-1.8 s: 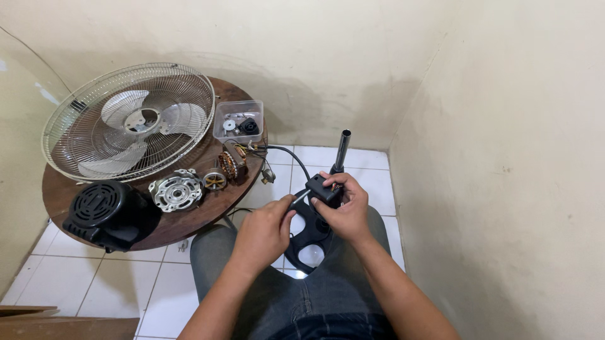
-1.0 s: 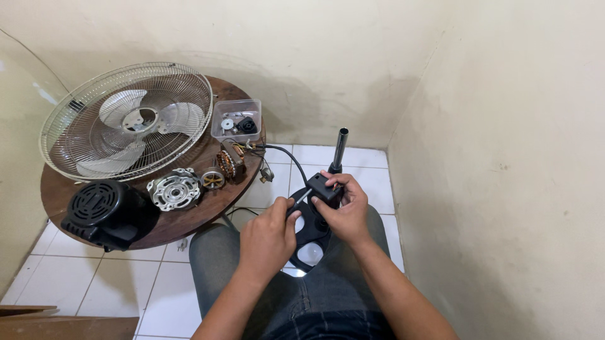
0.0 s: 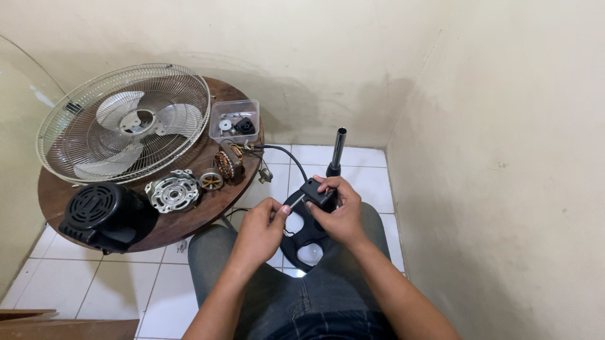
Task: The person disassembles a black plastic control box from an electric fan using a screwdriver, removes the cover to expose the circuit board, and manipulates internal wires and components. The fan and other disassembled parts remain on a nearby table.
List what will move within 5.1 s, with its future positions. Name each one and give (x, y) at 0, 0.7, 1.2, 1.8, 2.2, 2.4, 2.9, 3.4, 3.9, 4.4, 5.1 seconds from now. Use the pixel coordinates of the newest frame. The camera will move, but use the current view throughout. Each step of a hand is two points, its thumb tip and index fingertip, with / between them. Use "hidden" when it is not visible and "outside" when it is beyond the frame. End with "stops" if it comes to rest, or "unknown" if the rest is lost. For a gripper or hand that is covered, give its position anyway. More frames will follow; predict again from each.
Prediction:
black-handled screwdriver: (285, 209) (285, 201) (282, 202) (277, 199) (278, 194) (280, 193) (284, 188) (286, 187) (286, 186) (286, 185) (291, 188)
black control box with circuit board: (320, 195) (322, 191) (322, 189) (320, 188) (321, 186) (322, 186) (323, 184) (323, 184) (322, 185) (322, 182) (320, 179)
black plastic control box cover: (314, 192) (317, 186) (317, 185) (314, 184) (316, 184) (315, 184) (316, 183) (315, 183) stops
left hand: (287, 208)/(283, 216) (288, 200)/(284, 205) (287, 202)/(281, 196) (274, 209)/(268, 196) (277, 200)/(273, 192) (280, 198)/(274, 188) (275, 194)/(269, 170) (279, 193)/(277, 175) (276, 196)/(276, 173) (282, 194)/(280, 184) (287, 197)/(285, 185)
right hand: (308, 203)/(321, 191) (310, 197)/(323, 183) (311, 195)/(324, 181) (308, 194)/(321, 181) (310, 191)/(324, 177) (312, 189)/(326, 175) (314, 186)/(330, 172) (314, 186)/(329, 172) (313, 186)/(327, 173) (314, 184)/(327, 169) (313, 181)/(321, 159)

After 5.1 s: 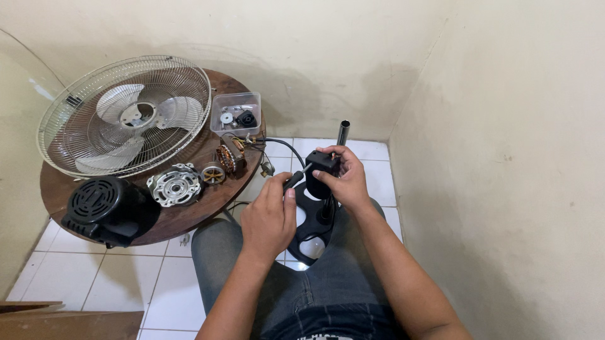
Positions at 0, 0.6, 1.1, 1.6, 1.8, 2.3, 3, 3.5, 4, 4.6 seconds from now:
left hand: (290, 190)/(288, 177) (286, 190)/(286, 176) (290, 190)/(287, 175) (287, 190)/(284, 176) (289, 189)/(285, 179) (291, 189)/(284, 184) (286, 187)/(286, 170) (286, 185)/(288, 170) (288, 183)/(282, 176) (281, 186)/(276, 170)
right hand: (315, 173)/(323, 151) (314, 174)/(323, 153) (315, 175)/(324, 154) (318, 173)/(328, 155) (316, 174)/(327, 154) (315, 176)/(338, 134) (317, 172)/(332, 147) (317, 173)/(332, 151) stops

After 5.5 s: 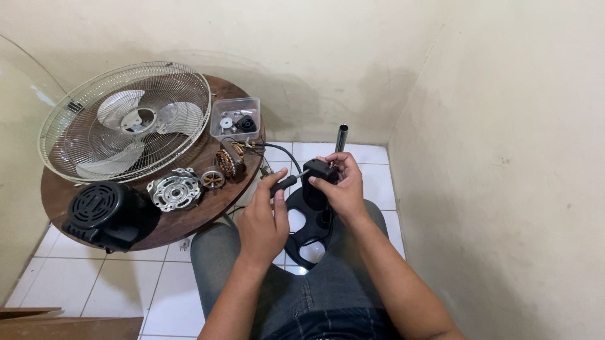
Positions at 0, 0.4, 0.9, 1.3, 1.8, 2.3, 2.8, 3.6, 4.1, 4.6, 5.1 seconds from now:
left hand: (280, 190)/(280, 172) (279, 194)/(273, 169) (276, 192)/(270, 170) (284, 188)/(280, 180) (284, 189)/(279, 185) (280, 188)/(277, 185) (278, 190)/(275, 176) (284, 192)/(284, 176) (285, 187)/(277, 180) (282, 190)/(281, 178) (283, 193)/(270, 176)

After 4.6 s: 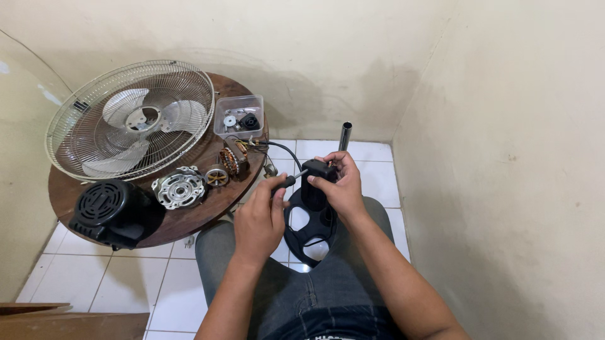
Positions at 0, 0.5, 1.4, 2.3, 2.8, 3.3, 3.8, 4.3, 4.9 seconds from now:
black-handled screwdriver: (285, 183) (283, 183) (283, 183) (284, 185) (280, 184) (283, 187) (276, 187) (261, 190) (256, 195)
black control box with circuit board: (319, 180) (317, 180) (316, 181) (316, 182) (316, 182) (316, 184) (315, 183) (306, 189) (299, 187)
black plastic control box cover: (313, 180) (311, 180) (310, 181) (310, 182) (311, 182) (311, 185) (309, 184) (303, 189) (296, 187)
left hand: (283, 188)/(282, 176) (284, 192)/(270, 175) (282, 187)/(274, 179) (285, 186)/(278, 180) (278, 191)/(271, 171) (285, 190)/(277, 186) (269, 196)/(266, 187) (258, 202)/(250, 198) (251, 201)/(244, 195)
right hand: (311, 179)/(325, 160) (310, 178)/(324, 160) (308, 178)/(323, 161) (307, 179)/(322, 161) (308, 179)/(323, 161) (309, 181)/(322, 164) (307, 179)/(321, 161) (300, 183)/(305, 169) (293, 182)/(297, 169)

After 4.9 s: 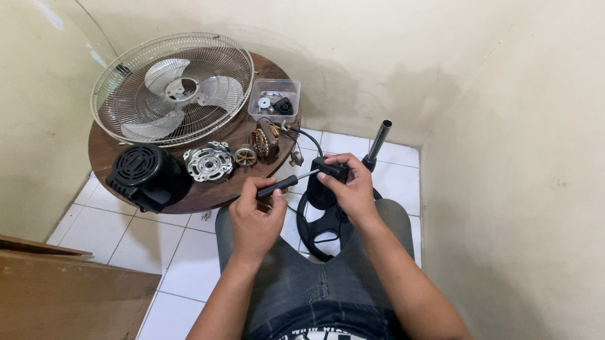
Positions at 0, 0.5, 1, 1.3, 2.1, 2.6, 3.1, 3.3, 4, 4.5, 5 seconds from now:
black-handled screwdriver: (285, 184) (305, 181) (304, 180) (296, 179) (231, 187) (232, 177) (229, 170) (229, 176) stops
black control box with circuit board: (326, 181) (343, 176) (342, 179) (336, 184) (283, 185) (272, 186) (276, 183) (280, 184) (309, 178) (324, 167) (331, 171)
black plastic control box cover: (322, 181) (337, 175) (336, 179) (332, 183) (280, 186) (270, 187) (275, 184) (278, 184) (305, 178) (321, 166) (327, 169)
left hand: (279, 190)/(273, 183) (300, 185)/(290, 188) (294, 185)/(290, 170) (286, 181)/(285, 176) (235, 195)/(229, 198) (233, 189)/(231, 186) (233, 187)/(234, 181) (235, 184)/(237, 178) (318, 196)/(291, 159) (328, 182)/(304, 148) (336, 184)/(311, 150)
right hand: (320, 176)/(327, 163) (334, 173)/(356, 151) (334, 176)/(346, 159) (333, 177)/(341, 164) (280, 175)/(283, 163) (272, 174)/(275, 164) (277, 171)/(280, 162) (282, 171)/(285, 162) (309, 170)/(314, 161) (350, 154)/(328, 149) (354, 161)/(335, 155)

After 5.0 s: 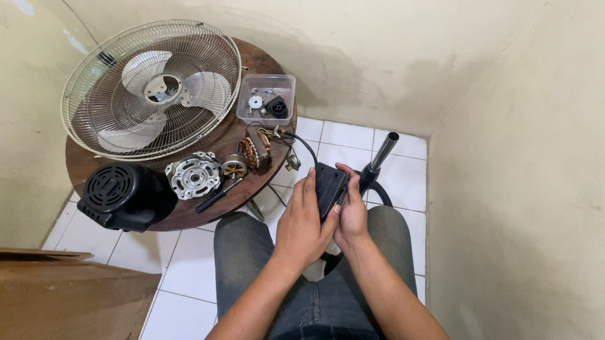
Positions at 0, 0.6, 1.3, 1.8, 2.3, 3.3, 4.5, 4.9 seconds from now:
black control box with circuit board: (332, 190) (335, 200) (325, 204) (322, 204) (316, 210) (309, 177) (338, 193) (338, 200)
black plastic control box cover: (327, 188) (315, 193) (290, 195) (278, 197) (282, 199) (259, 128) (255, 100) (255, 100)
left hand: (338, 210)/(309, 170) (322, 205)/(303, 174) (283, 198)/(295, 183) (274, 202)/(279, 180) (279, 209)/(282, 180) (261, 140)/(250, 129) (265, 123)/(258, 113) (220, 195)/(219, 189)
right hand: (359, 176)/(337, 167) (359, 179)/(337, 171) (352, 179)/(328, 178) (357, 176)/(323, 178) (320, 188)/(317, 180) (326, 152)/(310, 150) (362, 170)/(332, 171) (362, 176)/(331, 177)

